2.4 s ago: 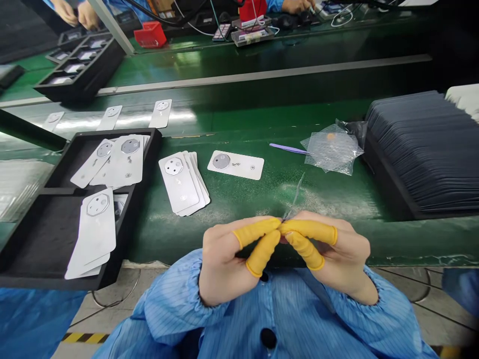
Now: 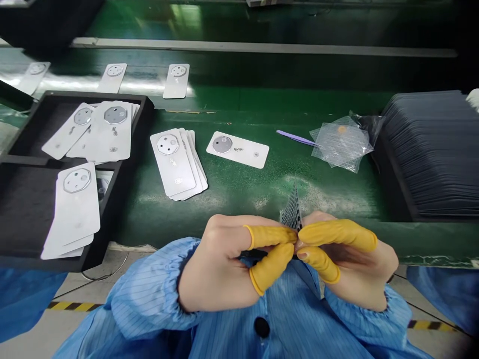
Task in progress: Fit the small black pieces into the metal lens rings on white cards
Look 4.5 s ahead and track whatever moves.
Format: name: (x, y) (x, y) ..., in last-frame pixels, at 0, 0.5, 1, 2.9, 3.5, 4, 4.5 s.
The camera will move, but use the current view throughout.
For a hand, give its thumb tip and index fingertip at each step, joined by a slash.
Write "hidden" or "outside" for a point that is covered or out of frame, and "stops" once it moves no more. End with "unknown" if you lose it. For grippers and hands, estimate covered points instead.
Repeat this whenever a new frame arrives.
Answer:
sheet of small black dots: (292, 214) (292, 213) (298, 213) (245, 236) (263, 199) stops
clear plastic backing film: (293, 214) (296, 213) (299, 229) (350, 137) stops
left hand: (291, 249)/(314, 256) (288, 253)/(302, 250) (277, 243)/(285, 244) (243, 196)/(252, 189) (266, 204)/(263, 195) (262, 201)/(259, 193) (262, 199)/(253, 192)
right hand: (295, 251)/(305, 235) (297, 258)/(302, 248) unknown

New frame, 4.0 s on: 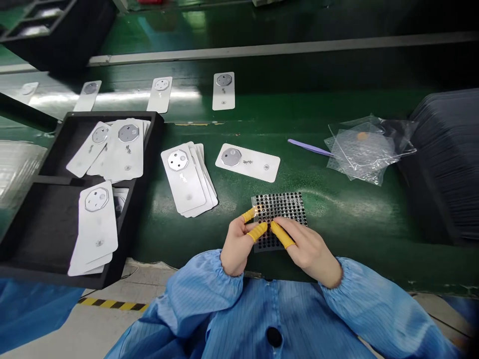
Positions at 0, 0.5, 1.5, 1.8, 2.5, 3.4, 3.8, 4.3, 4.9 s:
sheet of small black dots: (278, 218) (278, 218) (282, 226) (285, 224) (269, 215) (269, 215) (283, 225) (290, 213) (285, 213)
white card with metal lens ring: (224, 91) (224, 91) (242, 82) (255, 111) (307, 223) (287, 225) (215, 201) (271, 225) (271, 225)
left hand: (275, 224)/(271, 212) (275, 222)/(265, 208) (247, 77)/(236, 72) unknown
right hand: (291, 237)/(271, 232) (287, 231)/(275, 226) (299, 216)/(294, 203) (306, 214)/(302, 199) (319, 216)/(326, 201) (296, 243)/(307, 213) (286, 233)/(285, 212) (298, 232)/(293, 215) (285, 225)/(278, 217)

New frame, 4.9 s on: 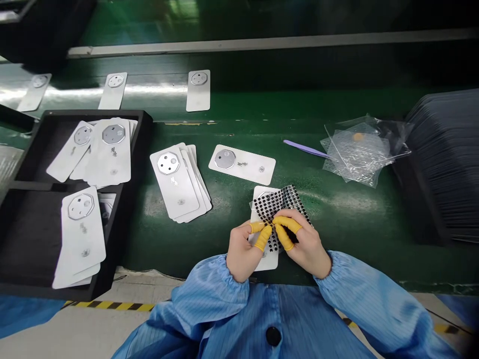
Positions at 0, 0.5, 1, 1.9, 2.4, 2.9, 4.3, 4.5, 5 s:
sheet of small black dots: (280, 215) (281, 216) (266, 209) (278, 221) (276, 213) (279, 222) (287, 220) stops
white card with metal lens ring: (265, 228) (250, 235) (271, 237) (181, 190) (176, 180) stops
white card with metal lens ring: (198, 91) (198, 91) (198, 91) (198, 91) (198, 91) (198, 91) (242, 105) (287, 207) (285, 228)
left hand: (273, 228)/(276, 230) (251, 247)/(224, 208) (275, 261)/(275, 231) (189, 194)/(157, 178) (258, 231)/(255, 219) (276, 231)/(273, 231) (257, 124)/(249, 117) (290, 235)/(268, 200) (279, 269)/(268, 230)
right hand: (280, 228)/(273, 220) (289, 227)/(286, 219) (287, 246)/(274, 226) (286, 228)/(286, 201) (290, 228)/(284, 212) (285, 234)/(275, 224) (311, 215)/(311, 208) (312, 214)/(315, 205) (294, 243)/(296, 216)

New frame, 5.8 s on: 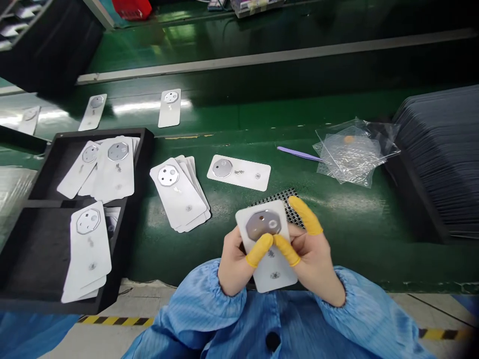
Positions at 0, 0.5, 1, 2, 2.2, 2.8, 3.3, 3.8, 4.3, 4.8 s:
sheet of small black dots: (284, 204) (282, 219) (276, 221) (277, 222) (262, 228) (272, 209) stops
white card with metal lens ring: (267, 246) (215, 239) (263, 261) (263, 261) (241, 249) (256, 246) (261, 239) (269, 239) (264, 234) (266, 246)
left hand: (269, 239)/(268, 224) (212, 217)/(187, 195) (273, 235)/(276, 238) (266, 238)/(268, 226) (242, 242)/(227, 205) (261, 248)/(250, 209) (264, 249)/(259, 211) (268, 256)/(272, 245) (270, 254)/(270, 215) (270, 253)/(251, 200)
right hand: (275, 235)/(285, 198) (281, 241)/(274, 226) (286, 241)/(279, 233) (278, 236)/(273, 228) (277, 234)/(271, 228) (278, 248)/(260, 236) (282, 252)/(262, 233) (276, 254)/(268, 242) (276, 250)/(263, 226) (273, 253)/(263, 225)

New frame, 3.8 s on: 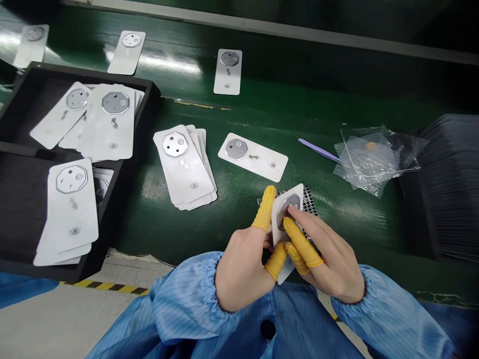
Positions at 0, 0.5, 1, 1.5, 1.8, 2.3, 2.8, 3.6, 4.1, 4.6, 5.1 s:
sheet of small black dots: (307, 203) (307, 203) (307, 203) (307, 203) (307, 203) (307, 203) (307, 203) (307, 203) (307, 203) (296, 212) (292, 216)
white card with metal lens ring: (288, 232) (283, 227) (293, 239) (286, 230) (292, 227) (294, 227) (305, 241) (302, 245) (288, 242) (187, 162) (201, 157)
left hand: (281, 248)/(289, 238) (283, 247)/(289, 208) (292, 247)/(275, 189) (287, 251)/(291, 214) (289, 251)/(298, 213) (290, 245)/(291, 205) (303, 254)/(298, 201) (292, 220)/(292, 211) (276, 208)/(274, 206) (178, 142)/(158, 131) (288, 231)/(281, 224)
right hand: (290, 247)/(285, 235) (290, 243)/(280, 218) (290, 247)/(288, 217) (299, 243)/(288, 222) (309, 248)/(291, 226) (296, 239)/(287, 211) (302, 243)/(296, 218) (309, 218)/(331, 189) (298, 221)/(316, 189) (289, 225)/(285, 213) (295, 233)/(293, 219)

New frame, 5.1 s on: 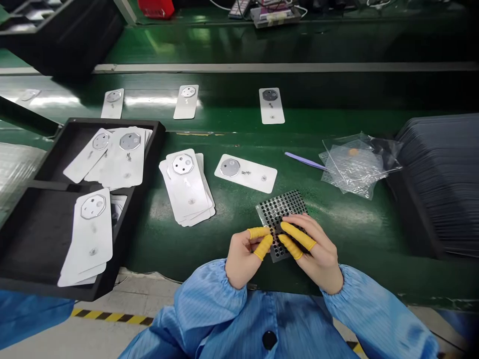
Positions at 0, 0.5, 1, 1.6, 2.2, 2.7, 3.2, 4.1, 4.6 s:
sheet of small black dots: (284, 223) (289, 225) (289, 229) (284, 228) (271, 227) (264, 225) (264, 225) (264, 225) (290, 220)
white card with metal lens ring: (272, 106) (272, 106) (272, 106) (272, 106) (291, 90) (303, 80) (315, 235) (275, 226) (264, 221)
left hand: (280, 238)/(276, 233) (274, 240)/(278, 232) (273, 240)/(279, 232) (270, 244)/(266, 241) unknown
right hand: (288, 240)/(282, 226) (283, 241)/(273, 231) (288, 238)/(273, 232) (288, 227)/(280, 226) (289, 227)/(282, 225) (304, 228)/(299, 221) (325, 235)/(328, 218) (305, 235)/(316, 205) (296, 241)/(290, 228)

